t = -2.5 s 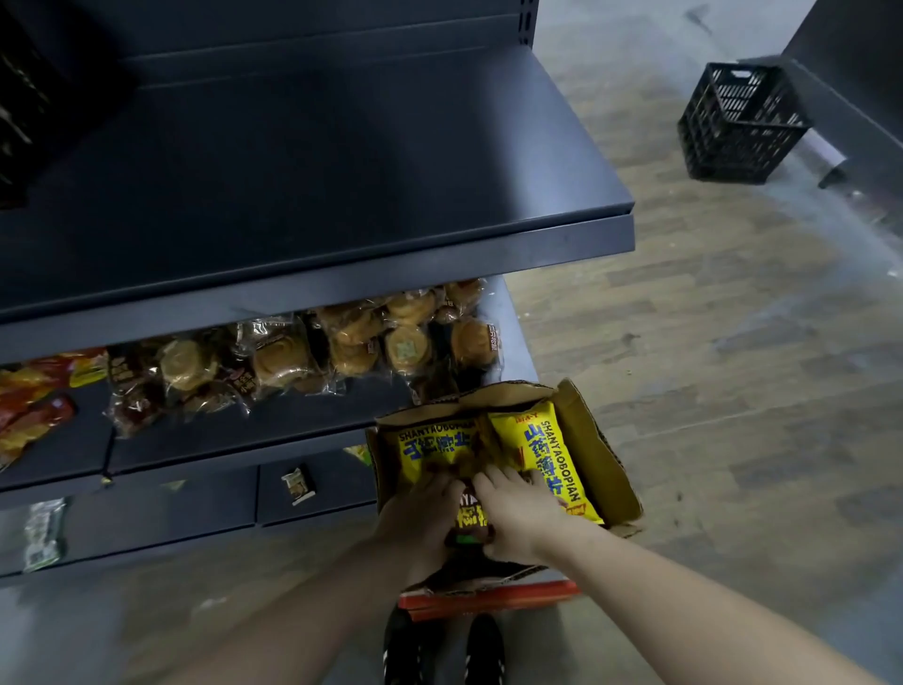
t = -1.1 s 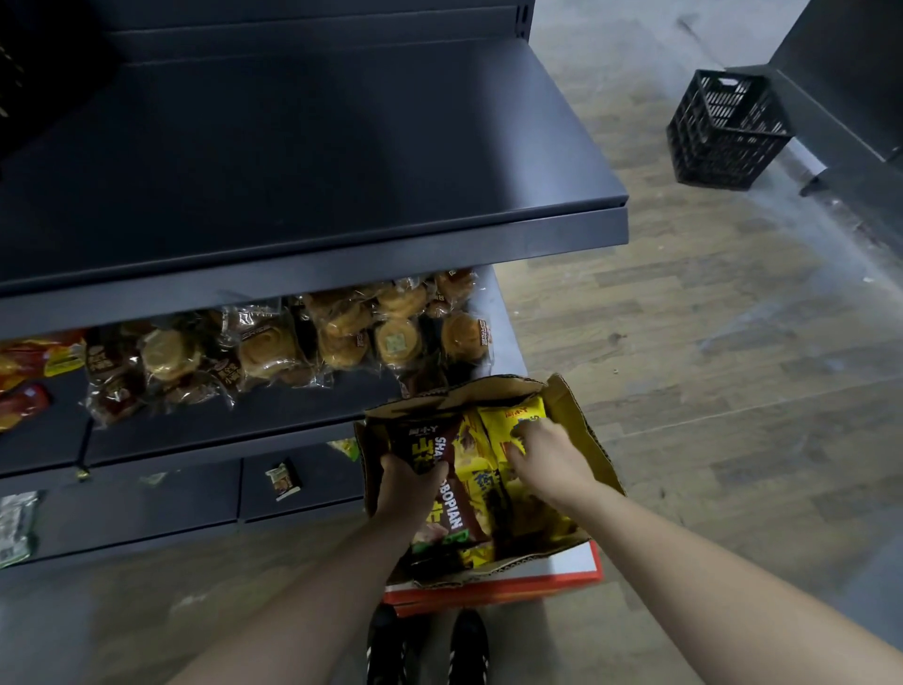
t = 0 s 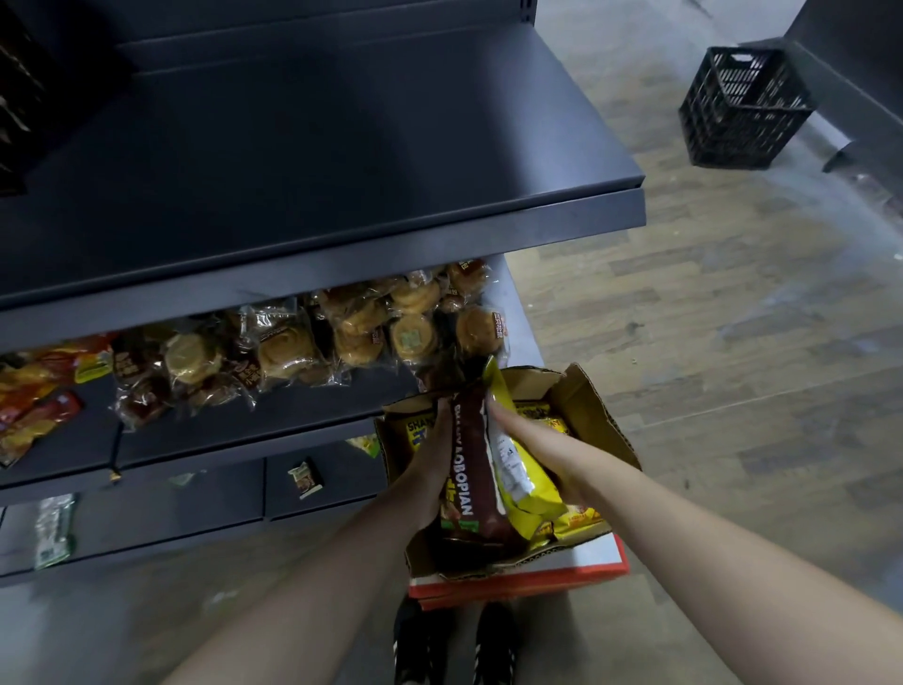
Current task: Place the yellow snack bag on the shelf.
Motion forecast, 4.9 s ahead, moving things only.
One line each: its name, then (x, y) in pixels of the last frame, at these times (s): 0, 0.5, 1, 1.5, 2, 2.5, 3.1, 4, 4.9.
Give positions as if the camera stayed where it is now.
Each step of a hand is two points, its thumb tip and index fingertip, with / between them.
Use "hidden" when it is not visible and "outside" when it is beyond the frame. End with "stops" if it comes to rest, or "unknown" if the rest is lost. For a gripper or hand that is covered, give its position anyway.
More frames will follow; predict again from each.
brown snack bag: (473, 473) (457, 467) (406, 429) (131, 387) outside outside outside outside outside
yellow snack bag: (519, 459) (506, 451) (452, 411) (234, 378) outside outside outside outside outside
left hand: (450, 398)/(484, 421) (449, 411)/(440, 415) (456, 470)/(412, 398) (234, 433)/(104, 331) outside outside outside outside (65, 84)/(60, 43)
right hand: (487, 402)/(474, 426) (467, 416)/(458, 426) (404, 406)/(427, 368) (151, 379)/(165, 258) outside outside outside outside (95, 83)/(104, 7)

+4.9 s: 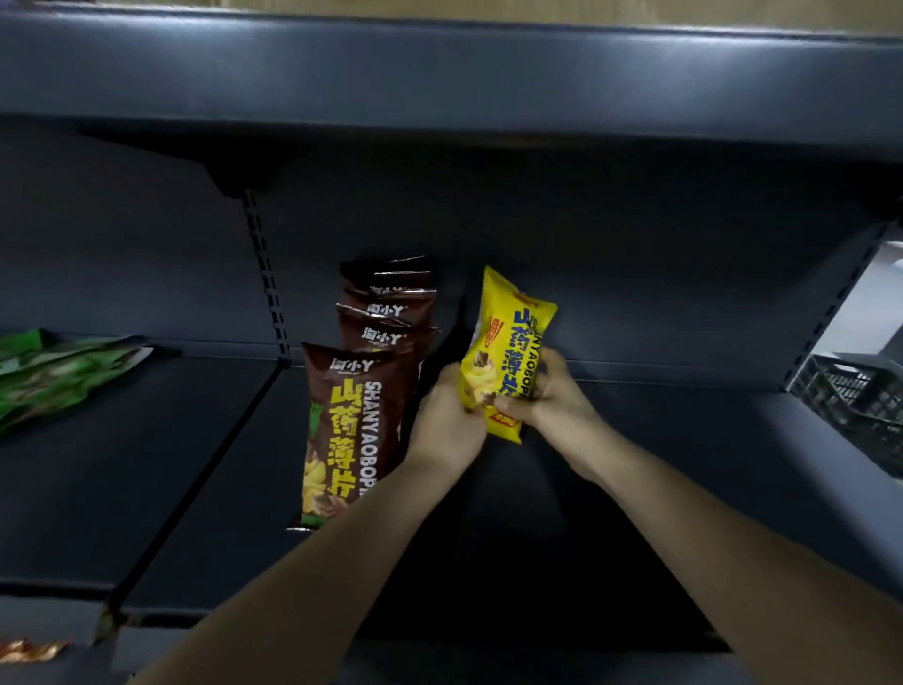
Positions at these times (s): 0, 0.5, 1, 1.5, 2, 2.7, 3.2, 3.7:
brown snack bag: (353, 438) (353, 438) (353, 438) (353, 438) (353, 438) (370, 437) (369, 434) (366, 415)
yellow snack bag: (505, 353) (473, 321) (457, 317) (462, 322) (472, 378) stops
left hand: (472, 404)/(471, 372) (474, 384)/(430, 342) (478, 403)/(441, 341) (478, 398)/(432, 348) (413, 432)/(429, 366) (330, 320)/(348, 305) (380, 516)/(365, 400) (391, 488)/(357, 417)
right hand: (493, 407)/(513, 359) (469, 371)/(490, 320) (456, 330)/(464, 268) (461, 349)/(464, 300) (445, 362)/(439, 352) (344, 371)/(401, 323) (331, 511)/(368, 383) (342, 492)/(373, 419)

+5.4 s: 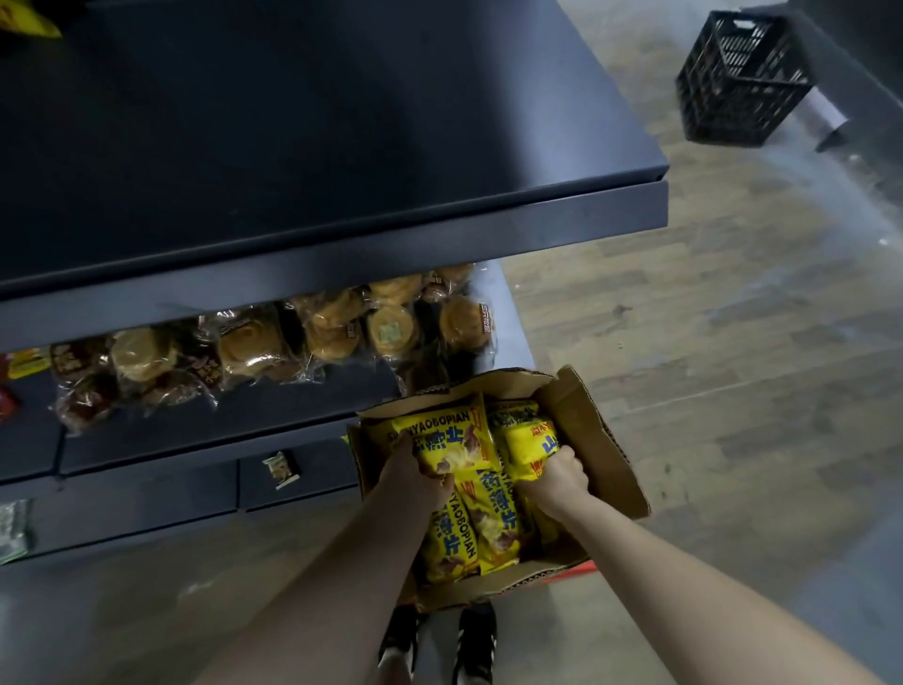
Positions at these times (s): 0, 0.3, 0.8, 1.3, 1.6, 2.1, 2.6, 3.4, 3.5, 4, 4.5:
yellow snack bag: (442, 439) (450, 460) (446, 483) (439, 479) (444, 474) (439, 491) (409, 505) outside outside outside outside
yellow snack bag: (531, 449) (532, 443) (507, 473) (493, 472) (501, 465) (493, 482) (476, 429) (5, 38) (20, 30) outside outside
left hand: (423, 424)/(424, 447) (423, 434)/(424, 462) (426, 464)/(393, 442) (478, 474)/(403, 434) (458, 473)/(403, 438) (426, 424)/(455, 437) (395, 459)/(369, 388) outside outside outside (9, 10)/outside
right hand: (511, 475)/(560, 455) (542, 468)/(557, 455) (494, 462)/(512, 420) (472, 448)/(525, 402) (472, 479)/(512, 410) (448, 425)/(449, 432) (390, 445)/(424, 376) outside outside outside outside

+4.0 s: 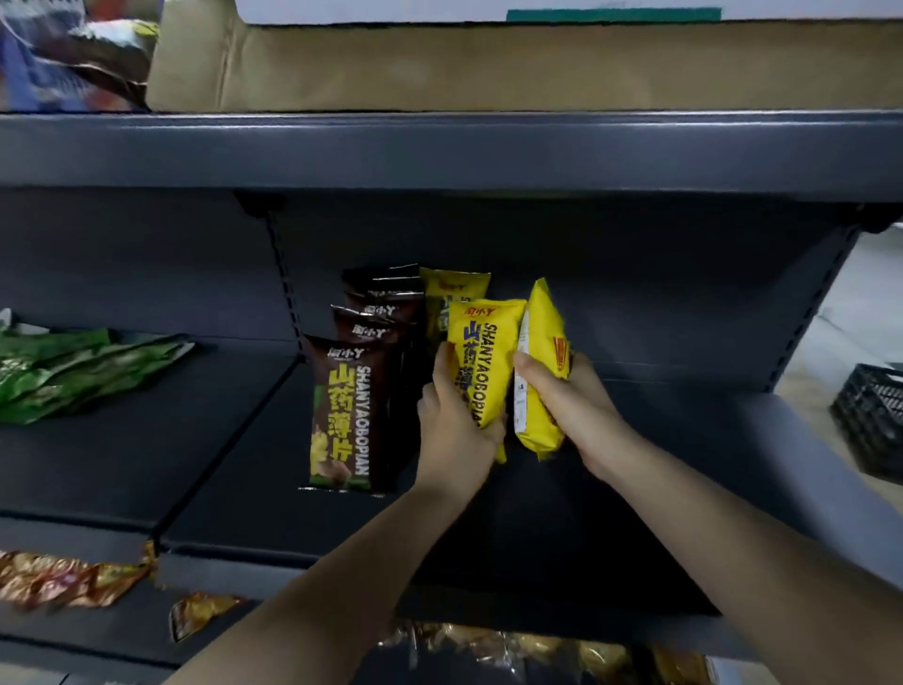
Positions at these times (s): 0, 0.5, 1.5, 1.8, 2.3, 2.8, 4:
yellow snack bag: (483, 367) (461, 345) (455, 338) (463, 298) stops
yellow snack bag: (542, 370) (515, 357) (526, 356) (521, 337) (476, 355) (456, 352) (450, 344)
left hand: (509, 412)/(446, 340) (474, 384)/(417, 347) (473, 365)/(464, 323) (501, 395)/(492, 329) (460, 399)/(434, 338) (482, 417)/(436, 337) (462, 421)/(452, 353)
right hand: (512, 351)/(530, 344) (497, 339)/(507, 336) (508, 338)/(518, 336) (495, 323)/(523, 321) (463, 328)/(483, 331) (454, 306)/(489, 315) (442, 340)/(467, 339)

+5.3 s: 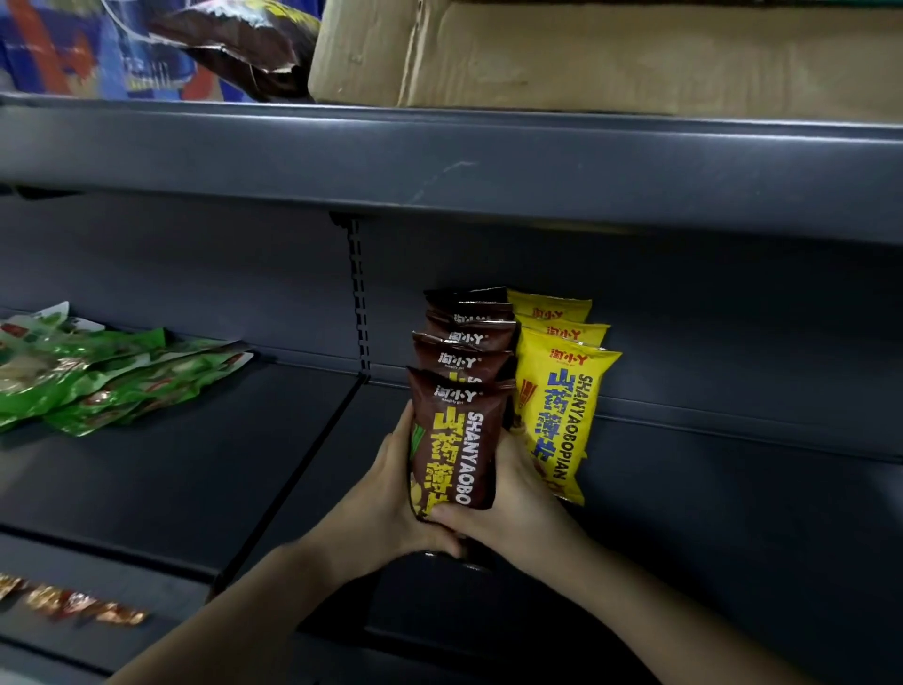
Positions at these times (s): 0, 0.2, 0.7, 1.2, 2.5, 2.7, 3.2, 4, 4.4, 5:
brown snack bag: (456, 452) (451, 445) (446, 453) (448, 451) (434, 456) stops
yellow snack bag: (560, 414) (560, 414) (554, 413) (549, 410) (521, 433) stops
left hand: (473, 548)/(416, 391) (467, 543)/(411, 388) (475, 527)/(414, 395) (481, 530)/(413, 402) outside outside outside outside outside outside
right hand: (424, 509)/(458, 414) (425, 500)/(467, 411) (545, 436)/(604, 394) (529, 448)/(571, 380) outside outside outside outside outside outside

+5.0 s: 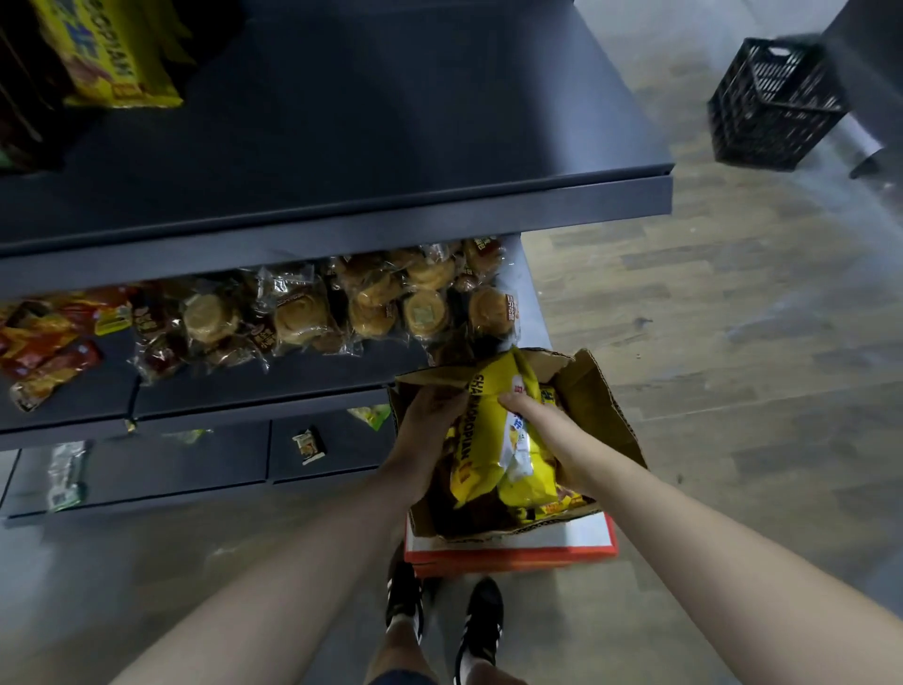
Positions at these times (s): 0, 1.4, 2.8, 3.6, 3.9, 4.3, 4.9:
yellow snack bag: (483, 431) outside outside outside outside stops
yellow snack bag: (528, 445) outside outside outside outside outside outside
left hand: (475, 392)/(472, 388) (145, 168)/outside (173, 84)/outside (117, 14)/outside (155, 65)/outside (54, 86)/outside (178, 127)/outside
right hand: (491, 384)/(501, 403) outside outside outside outside (23, 31)/outside outside

